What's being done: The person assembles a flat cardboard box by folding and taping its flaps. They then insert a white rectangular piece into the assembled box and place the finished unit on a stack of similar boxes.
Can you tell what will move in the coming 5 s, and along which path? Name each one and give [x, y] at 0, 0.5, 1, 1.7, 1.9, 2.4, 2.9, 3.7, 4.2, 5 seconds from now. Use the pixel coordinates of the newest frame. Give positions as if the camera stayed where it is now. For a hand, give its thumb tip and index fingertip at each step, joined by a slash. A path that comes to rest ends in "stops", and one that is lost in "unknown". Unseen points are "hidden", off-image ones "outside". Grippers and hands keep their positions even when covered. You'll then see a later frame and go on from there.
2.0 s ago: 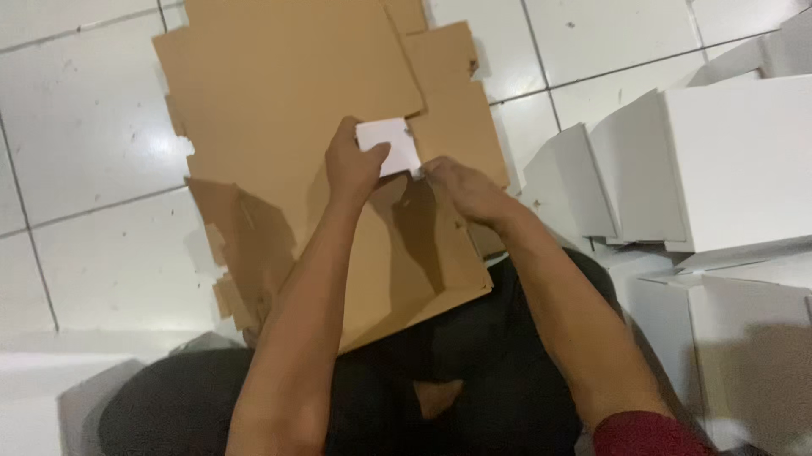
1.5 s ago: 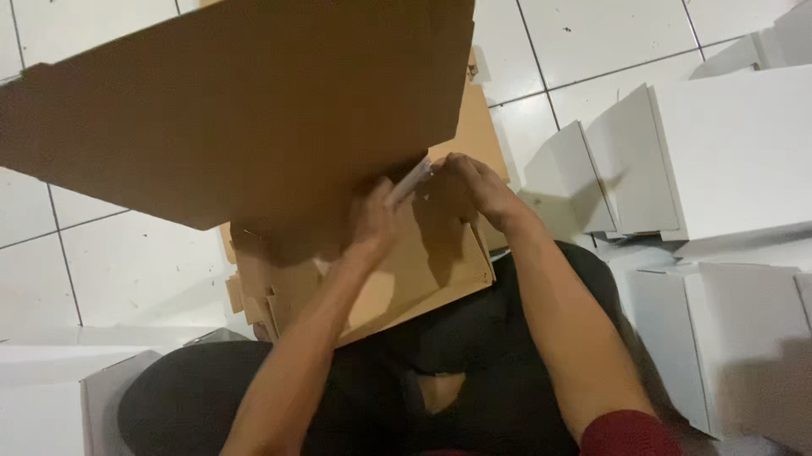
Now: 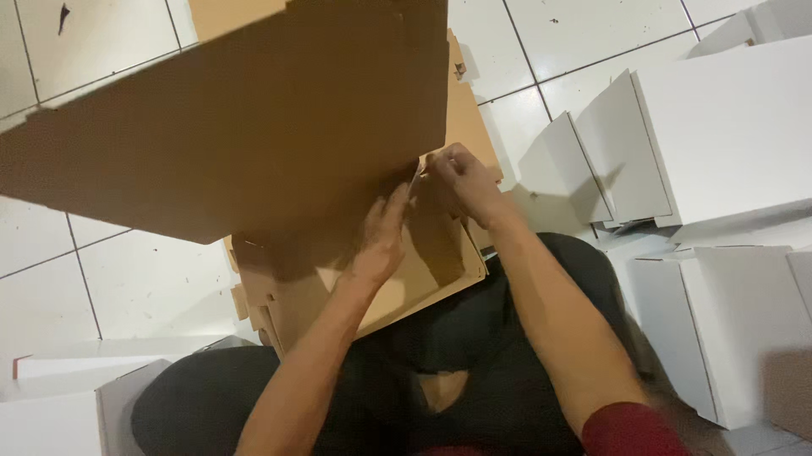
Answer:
white and brown folding cardboard box: [324, 213] [323, 214] [327, 212] [326, 212] [325, 213] [327, 215] [325, 216] [330, 216] [337, 212] [361, 189]
left hand: [395, 233]/[403, 191] [392, 222]/[397, 192] [401, 222]/[411, 193] [406, 228]/[416, 168] [404, 225]/[419, 168] [409, 229]/[422, 174] [445, 230]/[426, 172] [415, 190]/[415, 185] [382, 260]/[379, 240] [286, 278]/[268, 246]
right hand: [436, 167]/[437, 175] [443, 170]/[438, 177] [430, 170]/[439, 181] [437, 172]/[434, 167] [437, 179]/[430, 175] [439, 176]/[449, 148] [430, 175]/[424, 163] [435, 204]/[425, 182] [455, 243]/[422, 170] [446, 182]/[449, 167]

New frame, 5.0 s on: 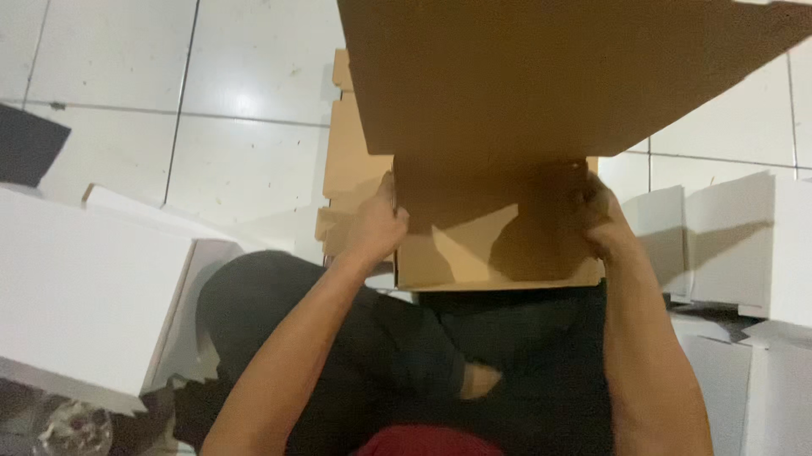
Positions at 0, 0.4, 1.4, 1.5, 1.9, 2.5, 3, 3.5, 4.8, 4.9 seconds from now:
white and brown folding cardboard box: [495, 171] [491, 173] [479, 178] [481, 179] [482, 177] [483, 177] [481, 177] [486, 177] stops
left hand: [399, 218]/[388, 184] [398, 225]/[390, 187] [382, 201]/[382, 175] [376, 193]/[380, 176] [371, 206]/[379, 188] [368, 210]/[379, 188] [370, 195]/[375, 188] [382, 196]/[381, 180] [384, 182]/[383, 182] [382, 183]/[383, 182]
right hand: [569, 197]/[570, 187] [459, 204]/[469, 195] [392, 188]/[396, 208] [393, 189]/[399, 216] [399, 194]/[399, 213] [392, 185]/[392, 222] [398, 182]/[395, 217] [397, 193]/[407, 229] [388, 200]/[409, 237] [385, 210]/[409, 234]

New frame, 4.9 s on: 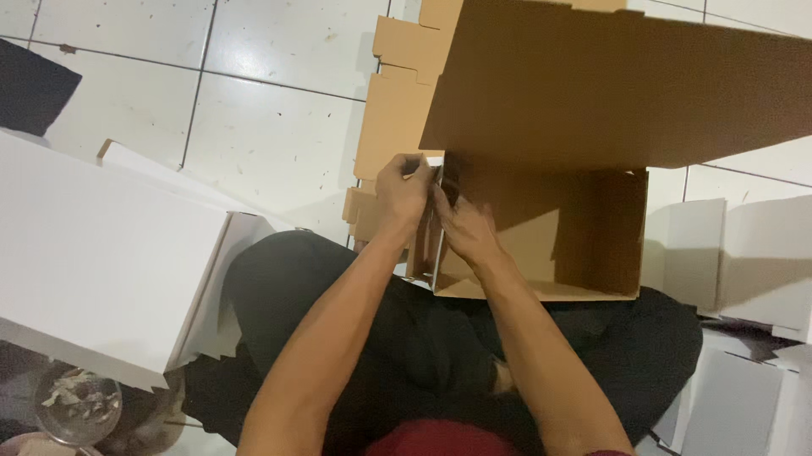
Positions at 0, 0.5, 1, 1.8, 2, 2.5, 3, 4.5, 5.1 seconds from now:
white and brown folding cardboard box: [546, 171] [547, 171] [547, 171] [548, 171] [551, 173] [551, 177] [556, 176] [565, 173] [568, 165]
left hand: [426, 167]/[425, 166] [448, 182]/[427, 159] [434, 165]/[430, 159] [442, 173]/[444, 160] [462, 174]/[449, 168] [448, 186]/[443, 185] [428, 261]/[446, 235] [456, 268]/[445, 232] [461, 237]/[451, 184]
right hand: [430, 197]/[447, 223] [434, 214]/[438, 204] [437, 195]/[442, 203] [437, 202]/[449, 179] [454, 199]/[453, 202] [435, 321]/[444, 283] [459, 281]/[457, 260] [459, 298]/[453, 245] [605, 233]/[638, 206]

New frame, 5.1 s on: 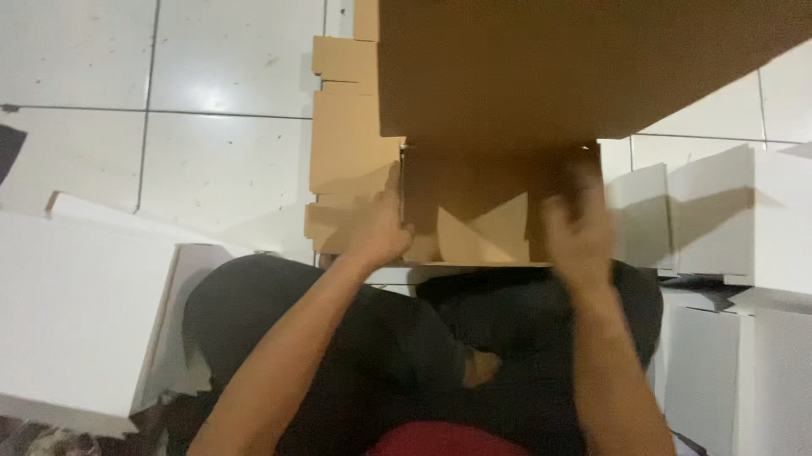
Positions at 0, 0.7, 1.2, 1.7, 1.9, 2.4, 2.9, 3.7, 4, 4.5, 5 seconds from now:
white and brown folding cardboard box: [501, 149] [486, 156] [478, 155] [475, 153] [474, 157] [485, 143] [484, 139] [494, 169] [492, 169] [489, 159] [493, 160]
left hand: [413, 234]/[397, 185] [402, 169]/[390, 148] [394, 168]/[378, 140] [396, 156]/[376, 131] [395, 159]/[382, 127] [380, 115]/[349, 109] [367, 125]/[366, 123] [388, 135]/[378, 82] [387, 133]/[395, 134] [375, 136]/[360, 144] [382, 135]/[374, 143]
right hand: [545, 208]/[571, 178] [562, 169]/[567, 153] [555, 167]/[559, 146] [546, 156]/[557, 142] [549, 157]/[553, 147] [615, 128]/[632, 117] [596, 135]/[597, 132] [586, 153]/[586, 149] [593, 155]/[589, 160] [606, 150]/[602, 156] [603, 157]/[608, 161]

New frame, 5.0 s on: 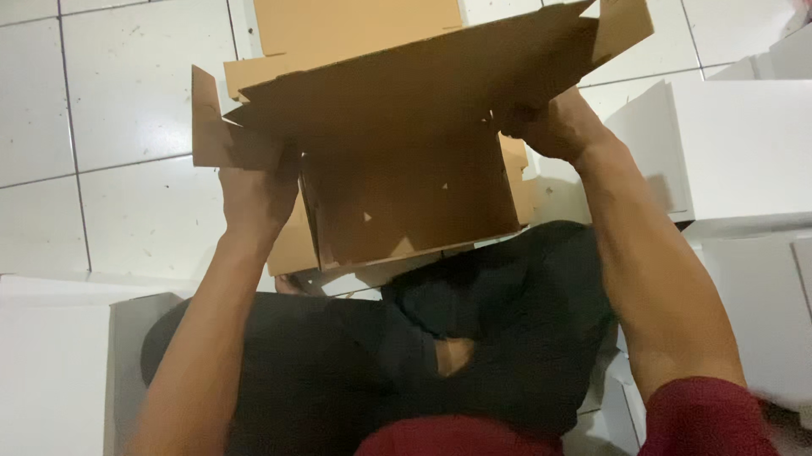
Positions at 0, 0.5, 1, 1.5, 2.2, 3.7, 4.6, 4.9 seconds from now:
white and brown folding cardboard box: [406, 155] [422, 208] [420, 220] [421, 221] [419, 227] [402, 207] [410, 208] [409, 214]
left hand: [287, 154]/[281, 163] [309, 210]/[301, 174] [292, 228]/[296, 177] [315, 204]/[300, 189] [321, 213]/[299, 202] [286, 191]/[276, 179] [304, 188]/[290, 177] [300, 188]/[287, 182]
right hand: [517, 129]/[522, 131] [510, 161]/[500, 142] [524, 185]/[494, 136] [514, 163]/[506, 143] [502, 173]/[508, 161] [519, 222]/[513, 187] [506, 205]/[507, 194] [516, 205]/[507, 198]

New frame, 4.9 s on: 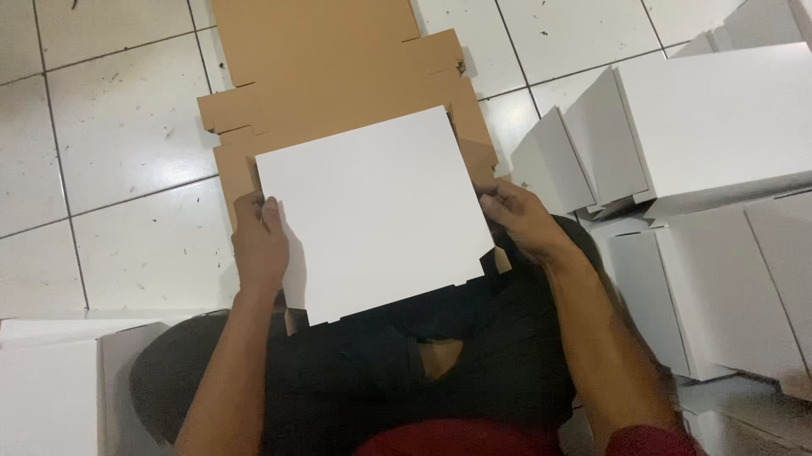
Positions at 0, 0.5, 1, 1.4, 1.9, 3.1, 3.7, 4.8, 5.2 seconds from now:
white and brown folding cardboard box: [374, 218] [374, 216] [376, 215] [371, 219] [373, 217] [343, 210] [353, 206] [366, 215] [366, 207]
left hand: [266, 205]/[255, 200] [268, 198]/[255, 185] [279, 202]/[254, 186] [289, 208]/[249, 193] [286, 206]/[251, 190] [243, 200]/[229, 193] [258, 200]/[236, 192] [283, 200]/[247, 181] [373, 326]/[373, 241]
right hand: [474, 199]/[469, 192] [428, 158]/[450, 132] [403, 162]/[432, 113] [441, 184]/[447, 184] [476, 206]/[463, 208] [450, 229]/[445, 199] [460, 216]/[452, 197] [453, 214]/[459, 207] [471, 200]/[467, 209]

